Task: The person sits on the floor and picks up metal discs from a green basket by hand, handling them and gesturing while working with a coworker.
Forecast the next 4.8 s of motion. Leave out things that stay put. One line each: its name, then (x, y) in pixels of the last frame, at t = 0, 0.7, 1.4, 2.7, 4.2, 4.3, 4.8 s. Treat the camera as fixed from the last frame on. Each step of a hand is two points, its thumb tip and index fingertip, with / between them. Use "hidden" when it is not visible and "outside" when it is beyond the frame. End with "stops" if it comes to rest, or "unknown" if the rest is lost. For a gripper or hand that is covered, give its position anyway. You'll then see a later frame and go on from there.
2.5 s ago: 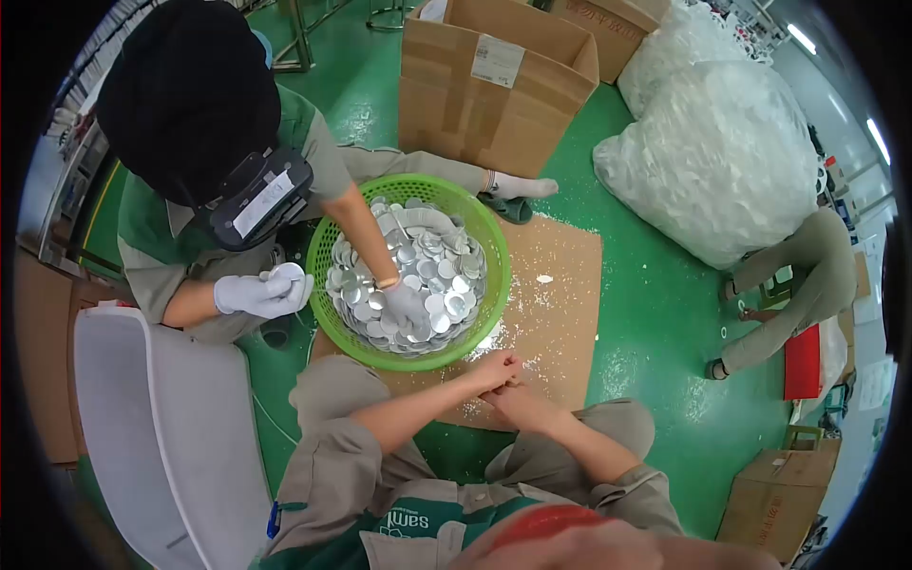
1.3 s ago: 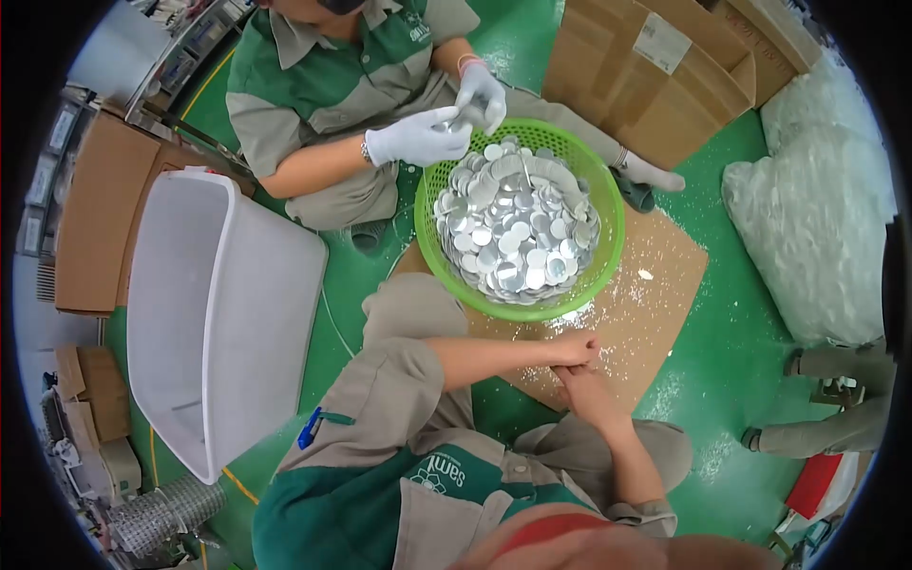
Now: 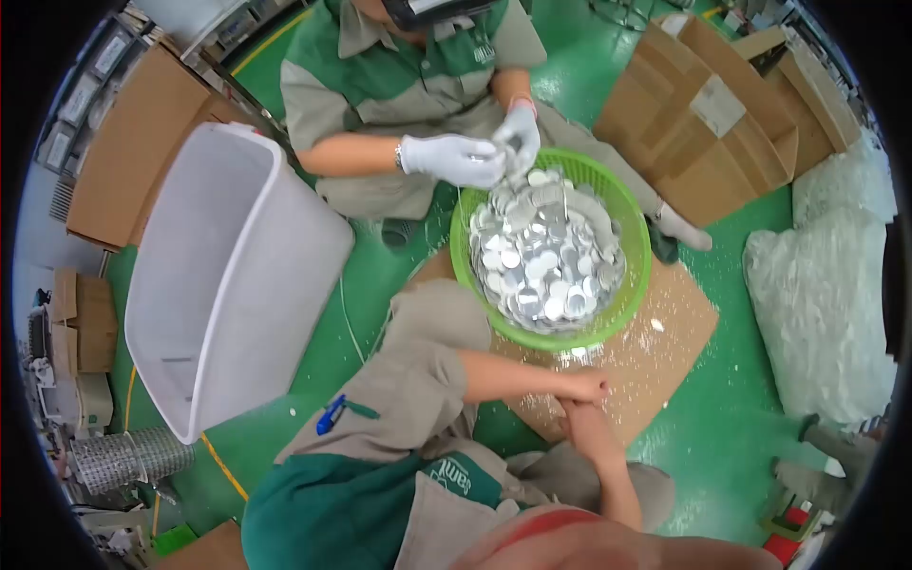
right hand: (565, 421)/(563, 394) (564, 421)/(564, 393) (571, 419)/(567, 396) (772, 421)/(765, 410) (792, 442)/(788, 433) (794, 443)/(791, 432) (794, 433)/(795, 407)

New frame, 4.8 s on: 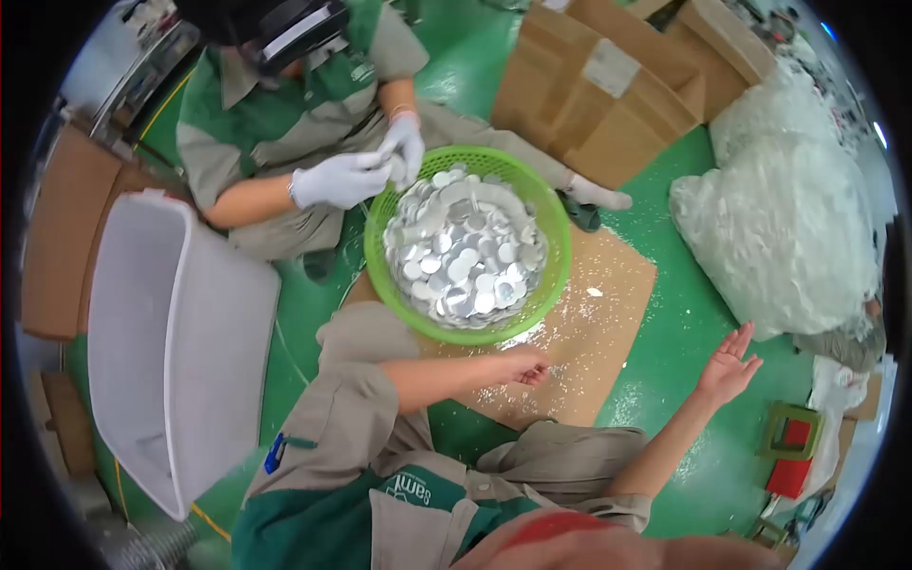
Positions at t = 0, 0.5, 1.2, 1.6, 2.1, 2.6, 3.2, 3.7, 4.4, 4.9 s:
left hand: (552, 363)/(549, 368) (550, 363)/(549, 367) (547, 361)/(546, 361) (548, 363)/(547, 364) (548, 362)/(546, 367) (548, 362)/(545, 366) (553, 361)/(549, 366) (572, 296)/(600, 329) (523, 281)/(522, 291) (542, 321)/(537, 320)
right hand: (760, 362)/(754, 337) (734, 349)/(725, 326) (730, 350)/(717, 332) (728, 347)/(716, 328) (726, 344)/(714, 324) (731, 328)/(720, 301) (687, 321)/(680, 307) (722, 341)/(709, 311) (705, 336)/(690, 320) (668, 315)/(657, 301)

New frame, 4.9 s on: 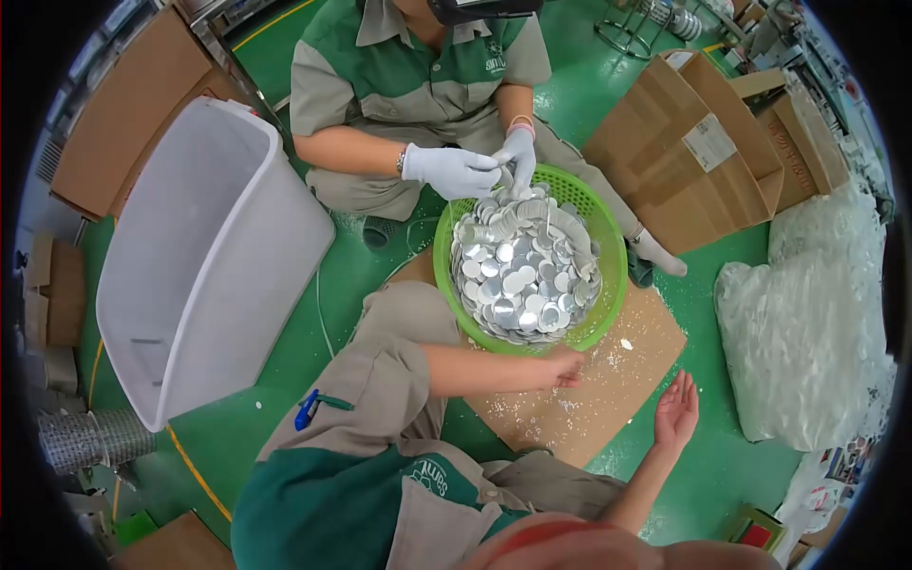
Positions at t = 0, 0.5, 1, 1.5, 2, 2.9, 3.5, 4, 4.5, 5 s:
left hand: (584, 356)/(578, 354) (582, 376)/(577, 376) (581, 386)/(579, 385) (572, 395)/(568, 397) (569, 396)/(566, 398) (559, 388)/(555, 391) (562, 393)/(558, 397) (557, 402)/(551, 405) (559, 404)/(555, 407) (562, 396)/(558, 401)
right hand: (695, 385)/(689, 370) (689, 382)/(684, 368) (649, 372)/(649, 360) (603, 401)/(613, 376) (597, 408)/(605, 383) (601, 408)/(610, 386) (640, 421)/(646, 403) unknown

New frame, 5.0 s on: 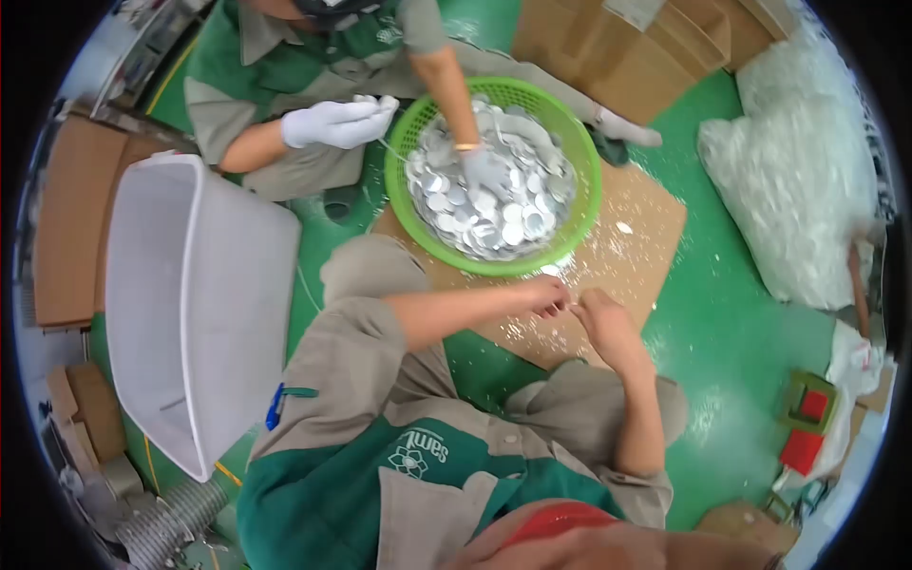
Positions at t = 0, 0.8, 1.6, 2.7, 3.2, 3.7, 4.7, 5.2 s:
left hand: (567, 298)/(565, 304) (570, 299)/(571, 306) (568, 299)/(565, 307) (570, 299)/(570, 306) (570, 299)/(567, 309) (569, 300)/(573, 307) (552, 230)/(543, 218) (553, 263)/(550, 267)
right hand: (577, 315)/(587, 306) (560, 329)/(566, 313) (558, 330)/(564, 313) (559, 325)/(566, 313) (558, 328)/(561, 314) (554, 329)/(557, 315) (561, 329)/(559, 301) (557, 334)/(555, 308)

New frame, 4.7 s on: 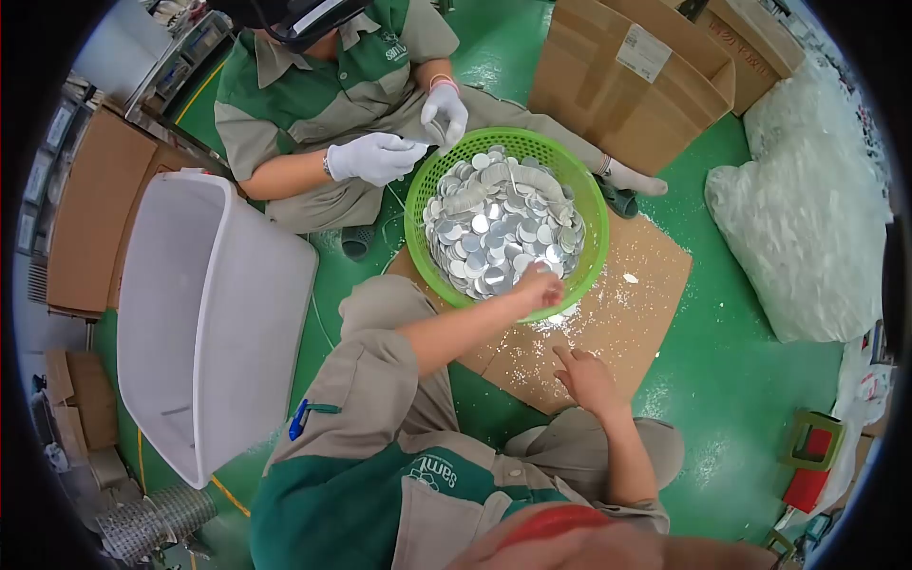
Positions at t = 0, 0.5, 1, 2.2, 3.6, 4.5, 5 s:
left hand: (558, 281)/(551, 268) (558, 312)/(555, 316) (570, 331)/(568, 336) (570, 331)/(565, 336) (569, 337)/(566, 342) (565, 334)/(561, 339) (563, 333)/(558, 337)
right hand: (561, 375)/(561, 349) (558, 380)/(557, 355) (557, 380)/(556, 353) (559, 379)/(561, 360) (556, 383)/(555, 359) (564, 373)/(560, 356) outside

